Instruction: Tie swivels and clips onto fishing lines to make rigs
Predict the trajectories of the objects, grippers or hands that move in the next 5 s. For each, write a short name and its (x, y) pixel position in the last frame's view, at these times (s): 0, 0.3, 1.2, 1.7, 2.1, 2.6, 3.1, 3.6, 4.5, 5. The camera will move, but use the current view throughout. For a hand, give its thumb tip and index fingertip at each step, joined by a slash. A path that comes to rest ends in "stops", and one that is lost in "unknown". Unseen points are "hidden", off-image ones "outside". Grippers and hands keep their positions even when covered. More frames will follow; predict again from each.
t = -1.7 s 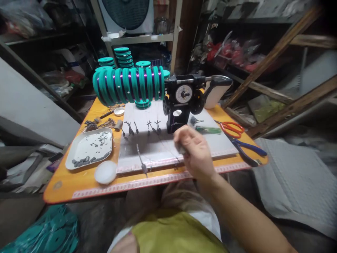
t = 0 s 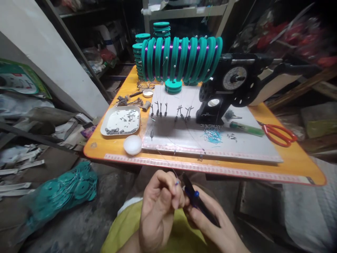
blue-handled pliers: (196, 199) (197, 199) (191, 200) (306, 163) (293, 159) stops
red-handled scissors: (276, 133) (276, 133) (276, 133) (276, 133) (276, 133) (276, 133) (276, 133) (276, 133) (276, 133) (299, 110)
fishing line rig with gray sinker: (152, 133) (195, 136) (161, 130) (187, 135) (187, 140) (187, 147) (186, 152) (192, 154) hidden hidden
left hand: (167, 185)/(172, 195) (164, 182)/(167, 203) (155, 181)/(162, 203) (151, 183)/(162, 201) (154, 181)/(163, 200) (183, 214)/(188, 212) (155, 142)/(163, 173) (165, 136)/(168, 171) unknown
right hand: (190, 206)/(183, 205) (190, 207)/(184, 199) (184, 212)/(179, 208) (276, 167)/(296, 153) (250, 174)/(272, 150) (192, 164)/(182, 138) (203, 145)/(193, 154) (210, 152)/(193, 149) (264, 126)/(246, 124) (293, 110)/(315, 98)

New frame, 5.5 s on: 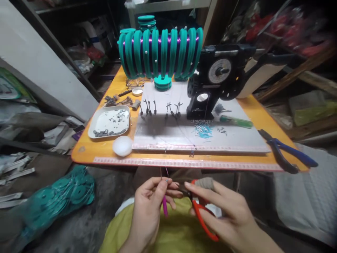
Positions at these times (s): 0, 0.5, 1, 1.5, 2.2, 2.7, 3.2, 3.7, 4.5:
red-handled scissors: (199, 209) (186, 213) (199, 212) (265, 123) (268, 121) stops
pink-handled needle tool: (164, 202) (158, 203) (160, 203) (157, 178) hidden hidden hidden (89, 138) (89, 138)
fishing line rig with gray sinker: hidden (143, 119) (141, 119) (175, 130) (168, 125) (163, 122) (168, 129) (165, 135) (162, 133)
left hand: (168, 179)/(169, 181) (162, 180)/(167, 182) (164, 179)/(168, 181) (160, 177)/(166, 174) (154, 199)/(159, 202) (88, 148)/(99, 146) (91, 146)/(99, 142) (127, 163)/(120, 133) (200, 220)/(208, 205)
right hand: (199, 204)/(187, 186) (188, 204)/(177, 188) (197, 199)/(188, 183) (261, 118)/(260, 122) (152, 101)/(150, 97) (159, 105)/(161, 113) (162, 110)/(164, 122) (153, 129)/(153, 123) unknown

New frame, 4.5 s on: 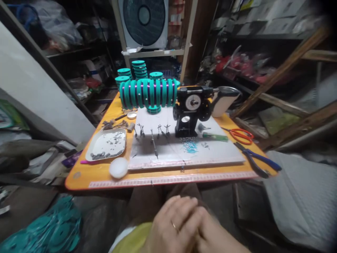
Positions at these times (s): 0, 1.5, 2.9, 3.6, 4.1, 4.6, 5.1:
fishing line rig with gray sinker: (156, 153) (153, 148) (152, 141) (147, 147) (151, 149) (153, 145) (154, 145)
left hand: (194, 234)/(200, 218) (183, 191)/(184, 200) (175, 194)/(177, 193) (176, 197)/(177, 195) (175, 195)/(176, 194) (172, 197)/(176, 194) (171, 198)/(176, 194)

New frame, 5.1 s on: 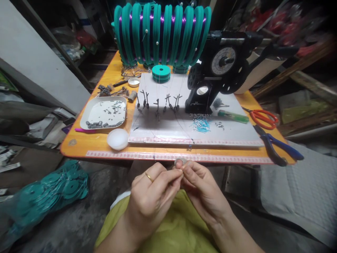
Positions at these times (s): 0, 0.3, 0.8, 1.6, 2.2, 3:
fishing line rig with gray sinker: (159, 118) (156, 114) (154, 114) (148, 114) (150, 108) (155, 103)
left hand: (176, 176)/(184, 173) (174, 176)/(182, 172) (172, 173)/(178, 169) (171, 176)/(177, 172) (168, 172)/(172, 172) (171, 167)/(173, 172)
right hand: (184, 166)/(183, 173) (181, 166)/(181, 173) (179, 166)/(176, 173) (177, 168)/(173, 172) (178, 166)/(178, 169) (176, 167)/(181, 167)

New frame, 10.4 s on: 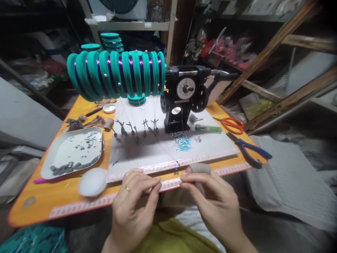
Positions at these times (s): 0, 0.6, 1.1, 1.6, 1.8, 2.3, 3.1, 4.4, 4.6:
fishing line rig with gray sinker: (136, 137) (136, 139) (135, 139) (136, 141) (136, 141) (135, 141) (131, 151) (130, 154) (131, 155)
left hand: (154, 185)/(160, 185) (154, 193)/(160, 192) (154, 194)/(162, 194) (152, 196)/(159, 196) (150, 196)/(157, 196) (150, 198)/(158, 201) (148, 193)/(151, 192) (142, 194)/(152, 191) (142, 194)/(152, 191)
right hand: (185, 181)/(184, 181) (171, 185)/(171, 187) (161, 196)/(162, 191) (170, 192)/(167, 192) (169, 194)/(166, 194) (170, 194)/(166, 197) (173, 206)/(164, 190) (195, 198)/(188, 182) (195, 197)/(189, 181)

